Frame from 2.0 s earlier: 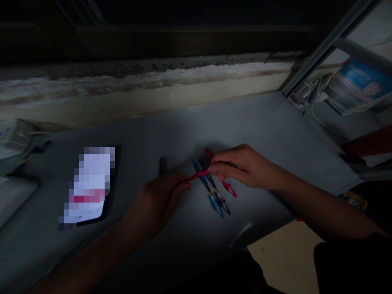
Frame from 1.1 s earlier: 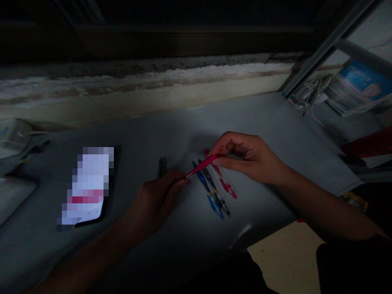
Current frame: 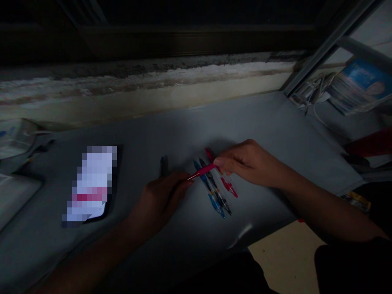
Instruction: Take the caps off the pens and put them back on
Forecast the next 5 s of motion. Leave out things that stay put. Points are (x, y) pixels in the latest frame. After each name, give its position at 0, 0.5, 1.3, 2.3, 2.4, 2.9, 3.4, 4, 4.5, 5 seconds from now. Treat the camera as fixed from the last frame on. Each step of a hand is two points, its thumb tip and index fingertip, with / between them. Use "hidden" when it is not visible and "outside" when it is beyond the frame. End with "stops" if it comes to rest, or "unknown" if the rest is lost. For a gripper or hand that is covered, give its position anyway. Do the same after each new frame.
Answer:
red capped pen: (198, 174) (195, 175) (192, 175) (197, 183) (199, 183) (204, 185) (204, 188) (203, 187) (206, 190) (206, 190)
black capped pen: (164, 169) (164, 169) (164, 169) (164, 169) (164, 169) (164, 169) (164, 169) (164, 169) (163, 172) (187, 171)
left hand: (188, 181)/(193, 184) (186, 181)/(190, 184) (195, 184)/(186, 202) (214, 248)/(208, 235) (214, 245)/(207, 236) (211, 239)/(208, 232) (210, 238)/(207, 231) (193, 201)/(183, 185) (164, 196)/(165, 186) (173, 196)/(173, 185)
right hand: (209, 168)/(221, 173) (209, 175)/(221, 179) (202, 183)/(211, 177) (171, 175)/(201, 181) (172, 177)/(203, 181) (180, 178)/(207, 184) (176, 183)/(205, 188) (182, 171)/(205, 173) (157, 194)/(189, 187) (164, 153)/(200, 175)

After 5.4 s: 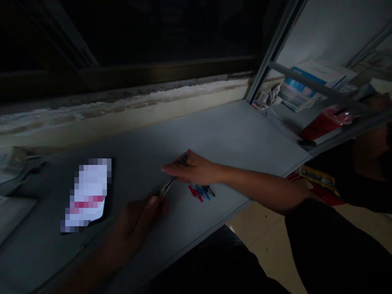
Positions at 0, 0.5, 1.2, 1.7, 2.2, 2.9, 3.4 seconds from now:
black capped pen: (172, 177) (152, 174) (149, 167) (141, 149) (137, 149) (146, 160) (148, 166)
left hand: (158, 196)/(160, 219) (157, 192)/(157, 211) (155, 194)/(159, 210) (151, 194)/(160, 212) (152, 194)/(161, 212) (157, 199)/(158, 216) (159, 199)/(162, 214)
right hand: (147, 176)/(184, 177) (168, 178)/(172, 166) (170, 168)/(173, 167) (174, 148)/(172, 139) (173, 148)/(174, 142) (167, 161)/(190, 168) (170, 166)/(184, 171)

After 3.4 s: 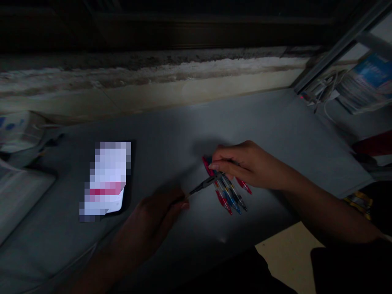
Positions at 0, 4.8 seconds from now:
left hand: (184, 199)/(183, 213) outside
right hand: (206, 169)/(219, 175) (207, 184)/(199, 194)

